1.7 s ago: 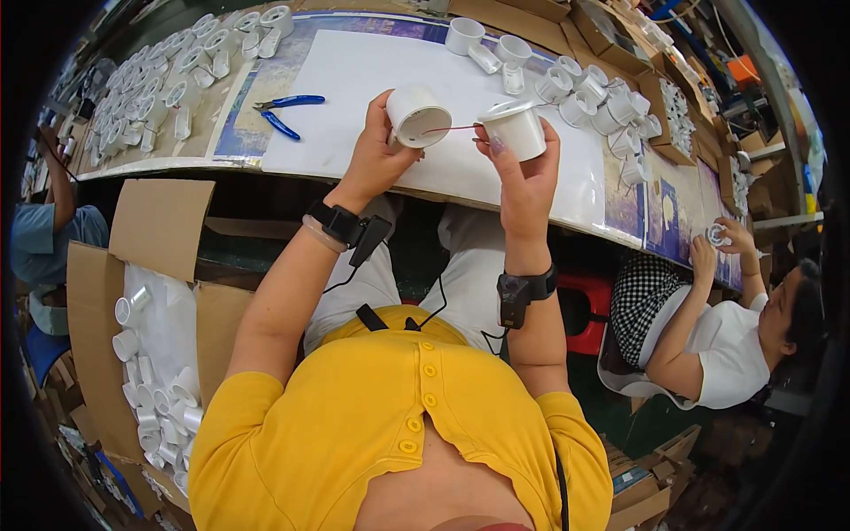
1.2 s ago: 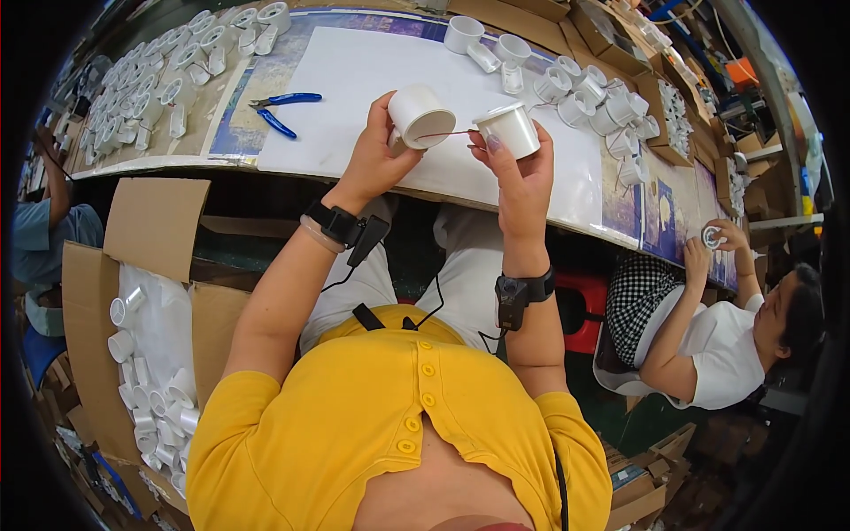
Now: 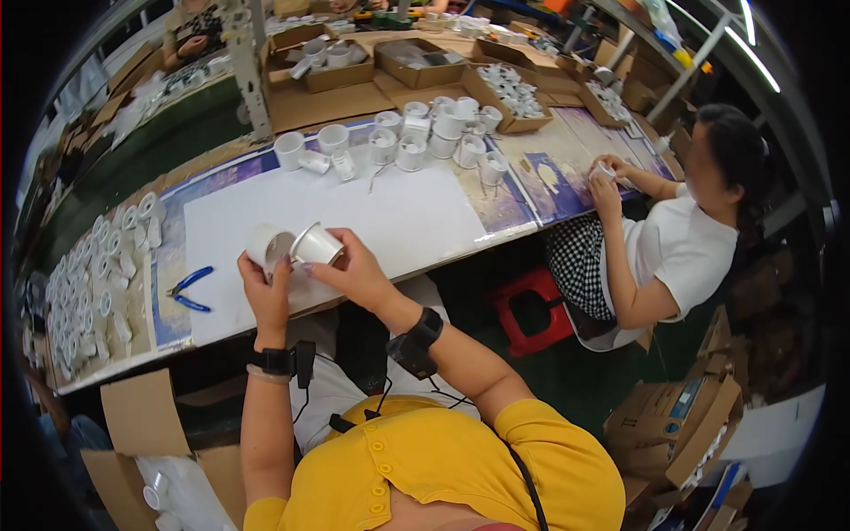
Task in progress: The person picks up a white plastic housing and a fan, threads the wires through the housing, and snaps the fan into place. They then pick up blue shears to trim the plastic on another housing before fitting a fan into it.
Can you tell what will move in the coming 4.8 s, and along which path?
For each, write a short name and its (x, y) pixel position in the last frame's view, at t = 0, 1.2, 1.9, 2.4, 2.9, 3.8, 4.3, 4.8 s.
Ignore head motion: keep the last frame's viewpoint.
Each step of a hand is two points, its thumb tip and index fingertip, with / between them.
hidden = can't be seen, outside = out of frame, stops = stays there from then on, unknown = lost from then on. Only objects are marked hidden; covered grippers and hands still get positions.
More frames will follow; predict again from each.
white plastic housing with handle: (270, 247) (266, 240) (282, 232) (281, 232) (279, 237) stops
left hand: (280, 261)/(261, 244) (268, 262)/(255, 234) (287, 253)/(275, 236) stops
right hand: (314, 268)/(320, 234) (316, 244)/(304, 238) (348, 276)/(346, 250) (327, 257)/(310, 253) (306, 258)/(291, 253) (311, 263)/(305, 253) (322, 268)/(315, 263) (305, 250)/(298, 242)

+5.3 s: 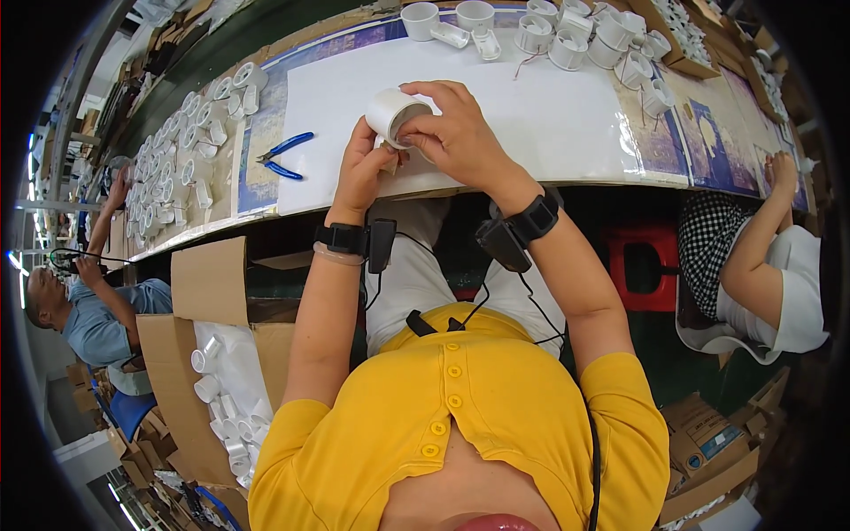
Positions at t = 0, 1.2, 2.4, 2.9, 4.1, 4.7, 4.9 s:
white plastic housing with handle: (396, 115) (401, 116) (405, 115) (394, 109) (441, 107) (429, 108) (427, 109)
white cylindrical fan with wires: (449, 118) (449, 118) (449, 118) (426, 138) (438, 91) (431, 94) (429, 98)
left hand: (392, 147)/(393, 111) (384, 139)/(396, 110) (396, 138)/(396, 103) (389, 132)/(382, 97) (429, 131)/(423, 109) (425, 138)/(416, 136) (423, 138)/(415, 135)
right hand: (411, 138)/(409, 132) (410, 136)/(407, 130) (416, 141)/(410, 134) (431, 156)/(443, 110) (435, 116)/(415, 78) (430, 116)/(408, 79) (433, 116)/(405, 82)

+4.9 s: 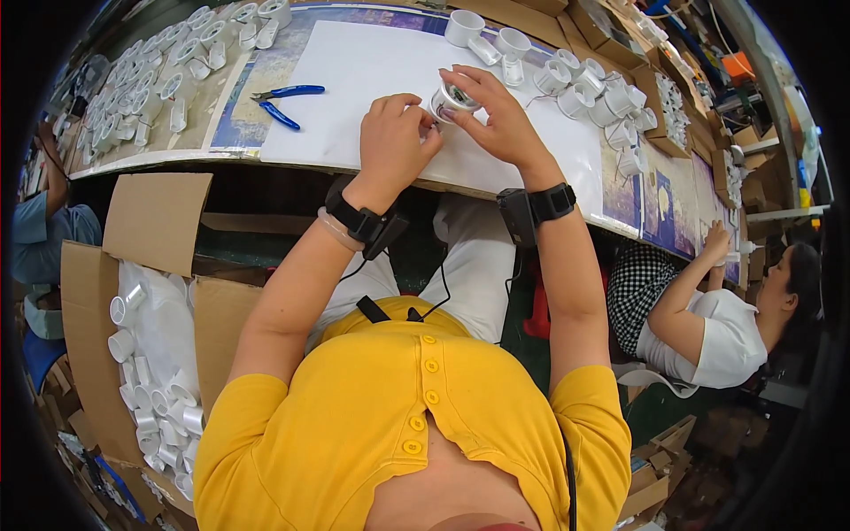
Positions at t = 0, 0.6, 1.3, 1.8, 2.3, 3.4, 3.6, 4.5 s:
white plastic housing with handle: (449, 106) (448, 107) (448, 106) (450, 112) (443, 119) (438, 149) stops
white cylindrical fan with wires: (458, 97) (457, 97) (455, 98) (458, 105) (447, 112) hidden hidden hidden
left hand: (431, 131)/(424, 126) (435, 132)/(428, 128) (430, 134)/(425, 127) (429, 139)/(427, 133) (428, 151)/(427, 147) (435, 112)/(448, 108) (433, 110)/(442, 94) (433, 110)/(453, 107)
right hand: (454, 114)/(445, 75) (457, 113)/(440, 78) (456, 117)/(431, 89) (463, 123)/(439, 90) (455, 133)/(438, 98) (456, 122)/(429, 107) (456, 123)/(428, 109) (458, 140)/(450, 133)

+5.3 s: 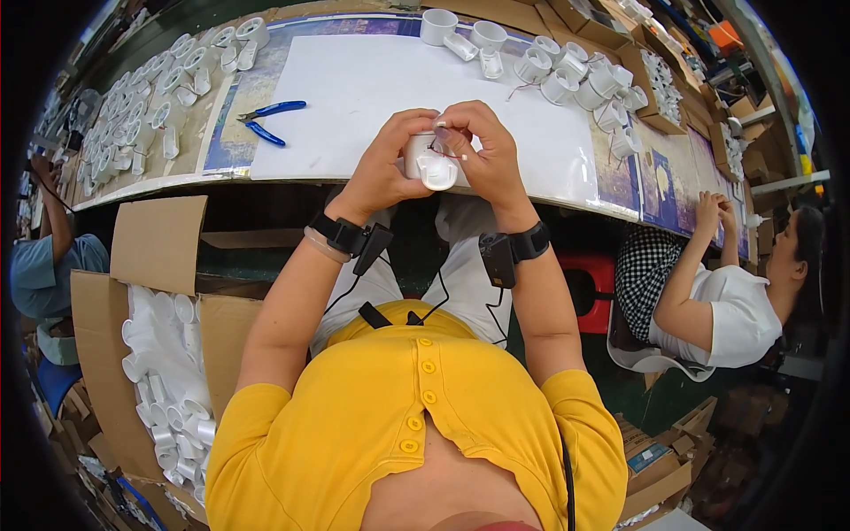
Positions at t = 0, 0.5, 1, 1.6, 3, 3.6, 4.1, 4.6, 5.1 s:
white plastic housing with handle: (428, 157) (426, 159) (426, 159) (430, 160) (422, 146) (434, 150) (429, 143) (431, 143) (435, 131)
left hand: (437, 182)/(435, 122) (433, 180)/(436, 138) (434, 181)/(436, 139) (441, 190)/(434, 133) (430, 174)/(410, 92) (455, 173)/(421, 93) (450, 164)/(411, 95) (451, 162)/(420, 115) (454, 157)/(424, 102)
right hand: (444, 132)/(441, 127) (445, 126)/(440, 118) (449, 137)/(438, 135) (435, 118)/(424, 122) (440, 142)/(427, 125) (431, 129)/(422, 120) (440, 129)/(427, 120) (440, 119)/(430, 119) (462, 102)/(439, 93)

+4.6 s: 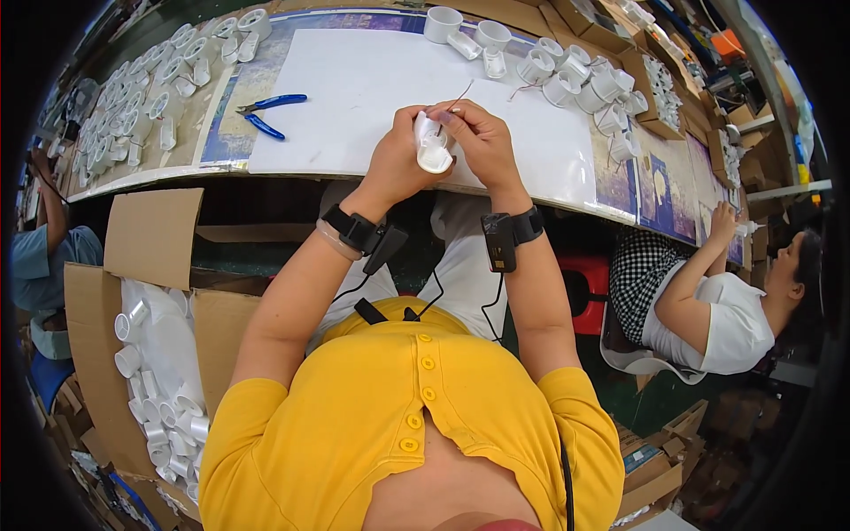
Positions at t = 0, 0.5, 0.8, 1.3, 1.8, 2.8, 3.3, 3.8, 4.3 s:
white plastic housing with handle: (433, 141) (438, 129) (438, 136) (442, 141) (439, 141) (430, 131) (433, 146) (463, 150) (450, 161)
left hand: (452, 160)/(423, 113) (455, 155)/(426, 100) (456, 159)/(421, 98) (462, 162)/(420, 98) (458, 163)/(418, 99) (453, 151)/(412, 94) (457, 160)/(432, 100) (467, 170)/(455, 114) (420, 133)/(436, 121)
right hand: (443, 117)/(433, 117) (465, 101)/(443, 91) (451, 107)/(429, 103) (441, 106)/(430, 106) (438, 106)/(427, 106) (443, 92)/(426, 96) (476, 129)/(449, 117) (496, 123)/(475, 119) (482, 128)/(457, 123)

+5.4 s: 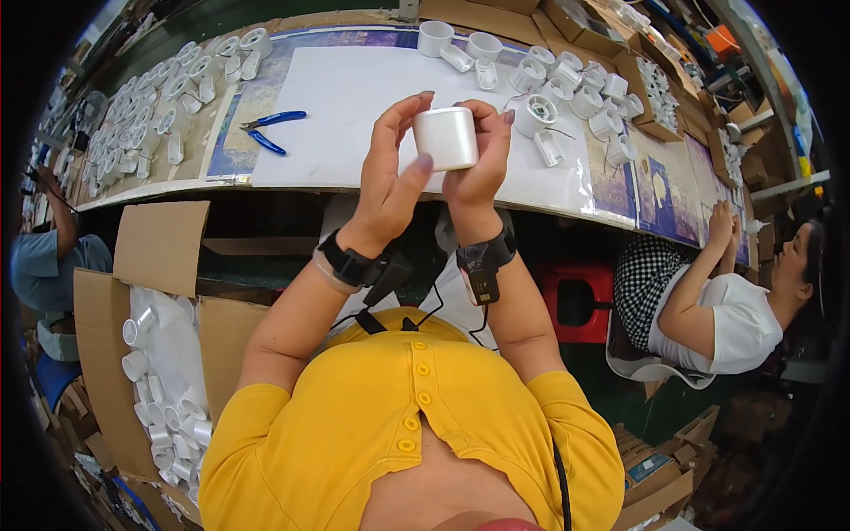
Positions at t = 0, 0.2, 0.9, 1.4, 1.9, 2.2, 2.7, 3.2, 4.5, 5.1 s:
white plastic housing with handle: (445, 138) (430, 149) (419, 149) (466, 145) (353, 47) (280, 35) (278, 43) (272, 44) stops
white housing with fitted fan and green circuit board: (537, 115) (537, 115) (537, 115) (537, 115) (537, 115) (537, 115) (537, 115) (537, 115) (220, 113) (189, 125)
left hand: (431, 149)/(426, 112) (395, 138)/(412, 115) (392, 128)/(411, 123) (456, 146)/(421, 102) (346, 71)/(344, 70) (286, 50)/(279, 49) (292, 56)/(269, 52) (318, 152)/(307, 118) (190, 458)/(161, 421) (161, 450)/(145, 427)
right hand: (503, 117)/(458, 110) (487, 124)/(443, 119) (457, 134)/(435, 122) (500, 122)/(474, 111) (498, 120)/(473, 106) (447, 148)/(442, 142) (444, 149)/(441, 143) (517, 137)/(538, 121) (231, 126)/(244, 104) (183, 160)/(207, 134)

